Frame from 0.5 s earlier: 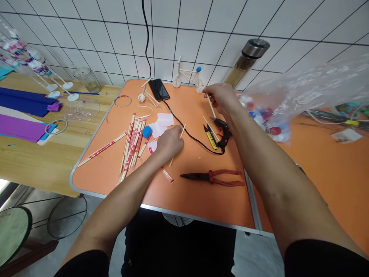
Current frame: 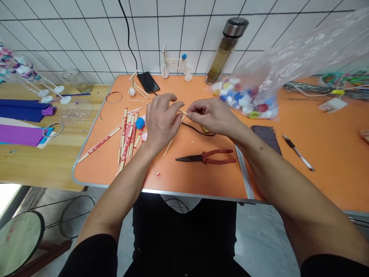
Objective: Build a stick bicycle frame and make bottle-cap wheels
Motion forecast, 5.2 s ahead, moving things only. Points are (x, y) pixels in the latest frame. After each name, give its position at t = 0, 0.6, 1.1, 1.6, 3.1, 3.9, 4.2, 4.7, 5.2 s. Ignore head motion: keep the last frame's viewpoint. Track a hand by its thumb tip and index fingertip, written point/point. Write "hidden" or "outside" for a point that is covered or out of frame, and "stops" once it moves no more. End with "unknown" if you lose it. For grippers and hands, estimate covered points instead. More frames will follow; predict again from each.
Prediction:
red-handled pliers: (205, 158) (205, 158) (204, 158) (210, 133) (191, 119) stops
long wooden stick: (188, 115) (186, 121) (199, 98) (186, 87) (201, 92) (202, 96) (207, 93) (207, 95) (205, 96)
left hand: (179, 111)/(180, 108) (179, 121)/(180, 123) (180, 119)/(178, 119) (176, 113)/(171, 113) (182, 117)/(178, 118) (184, 120)/(179, 121) (186, 118)/(182, 118) (185, 115)/(183, 123) (189, 117)/(181, 124)
right hand: (188, 115)/(190, 119) (190, 118)/(186, 119) (207, 161)/(206, 155) (206, 141)/(199, 142) (194, 128)/(189, 115) (194, 127)/(193, 125) (194, 125)/(195, 128) (193, 127)/(196, 130) (194, 128)/(196, 131)

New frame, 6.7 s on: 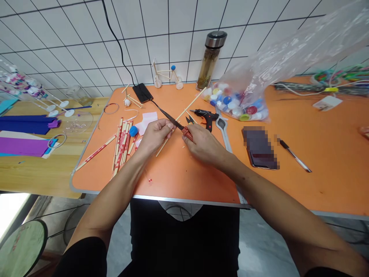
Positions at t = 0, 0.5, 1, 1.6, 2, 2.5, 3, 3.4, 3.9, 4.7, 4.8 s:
red-handled pliers: (181, 128) (181, 129) (181, 129) (181, 130) (189, 154) (189, 157) stops
long wooden stick: (189, 106) (188, 107) (188, 109) (189, 109) (175, 101) (184, 132) (183, 135) (183, 134) (178, 143) (187, 145) (187, 145)
short wooden stick: hidden hidden hidden hidden hidden hidden hidden hidden (162, 131) (180, 130) (181, 130)
left hand: (181, 125)/(172, 133) (181, 126)/(172, 133) (183, 127)/(173, 134) (178, 128)/(173, 132) (163, 119)/(162, 125) (178, 136)/(175, 142) (176, 138)/(171, 144) (175, 136)/(172, 143) (166, 117)/(165, 120) (180, 122)/(176, 127) (180, 122)/(177, 128)
right hand: (184, 135)/(187, 139) (184, 135)/(184, 138) (184, 136)/(185, 139) (186, 137)/(184, 138) (193, 158)/(192, 154) (191, 130)/(189, 133) (191, 136)/(190, 138) (190, 137)/(190, 139) (184, 143)/(183, 147) (182, 135)/(186, 140) (182, 135)/(186, 141)

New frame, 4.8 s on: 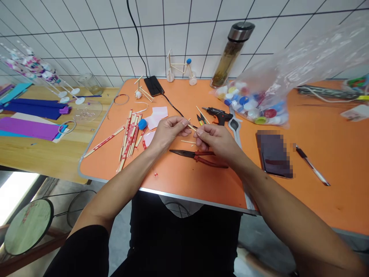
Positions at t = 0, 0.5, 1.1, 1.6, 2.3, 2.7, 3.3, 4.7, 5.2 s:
short wooden stick: (192, 127) (194, 128) (194, 122) (194, 121) (200, 121) (200, 121) (198, 125) stops
left hand: (193, 118)/(188, 125) (187, 124)/(185, 127) (186, 118)/(182, 123) (190, 118)/(187, 121) (201, 129)/(191, 131) (203, 131)/(192, 129) (203, 141)/(194, 118) (201, 140)/(194, 122) (200, 140)/(192, 124)
right hand: (193, 132)/(195, 138) (198, 130)/(198, 131) (211, 110)/(202, 121) (203, 119)/(202, 122) (202, 118)/(201, 122) (193, 123)/(197, 129) (194, 128)/(200, 135) (195, 130)/(198, 135) (194, 130)/(197, 134)

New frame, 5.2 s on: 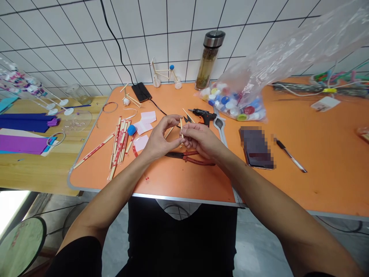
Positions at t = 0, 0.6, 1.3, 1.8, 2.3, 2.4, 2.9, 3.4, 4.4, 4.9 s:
short wooden stick: (182, 129) (183, 129) (187, 127) (186, 128) (184, 131) (184, 131) (181, 134) (181, 133) (172, 96) (170, 98)
stick bicycle frame with bottle-cap wheels: (165, 75) (165, 75) (165, 75) (168, 71) (167, 72) (167, 73) (161, 79) stops
left hand: (186, 141)/(177, 126) (187, 142)/(180, 128) (181, 120)/(176, 112) (165, 76)/(164, 70) unknown
right hand: (178, 132)/(182, 136) (180, 131)/(184, 134) (183, 128)/(187, 133) (182, 132)/(186, 137) (180, 133)/(186, 137) (180, 134)/(185, 137) (178, 137)/(182, 140) (179, 136)/(182, 140) (172, 89)/(173, 94) unknown

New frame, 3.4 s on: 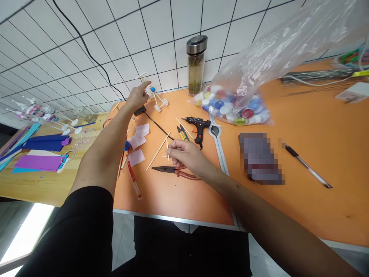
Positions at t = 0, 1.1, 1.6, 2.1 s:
short wooden stick: (168, 148) (166, 106) (164, 108) (162, 111)
left hand: (145, 99)/(151, 84) (144, 133)/(149, 131) (146, 135)/(151, 133) (147, 135)/(151, 134)
right hand: (167, 152)/(169, 155) (165, 99)/(167, 104) unknown

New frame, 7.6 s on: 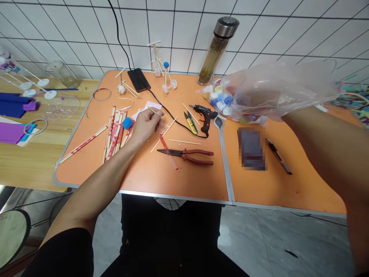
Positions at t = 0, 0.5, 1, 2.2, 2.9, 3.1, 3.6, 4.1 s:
white bottle cap: hidden hidden (232, 129) (181, 126) (181, 126) (182, 125) (177, 120) (176, 133)
white bottle cap: hidden hidden hidden (174, 126) (174, 126) (175, 126) (175, 125) (173, 136)
left hand: (163, 111)/(162, 117) (167, 123)/(173, 121) (158, 124)/(157, 127) (181, 132)/(178, 124) (180, 134)/(181, 122) (184, 135)/(181, 123) (184, 126)/(180, 124) (184, 141)/(178, 137)

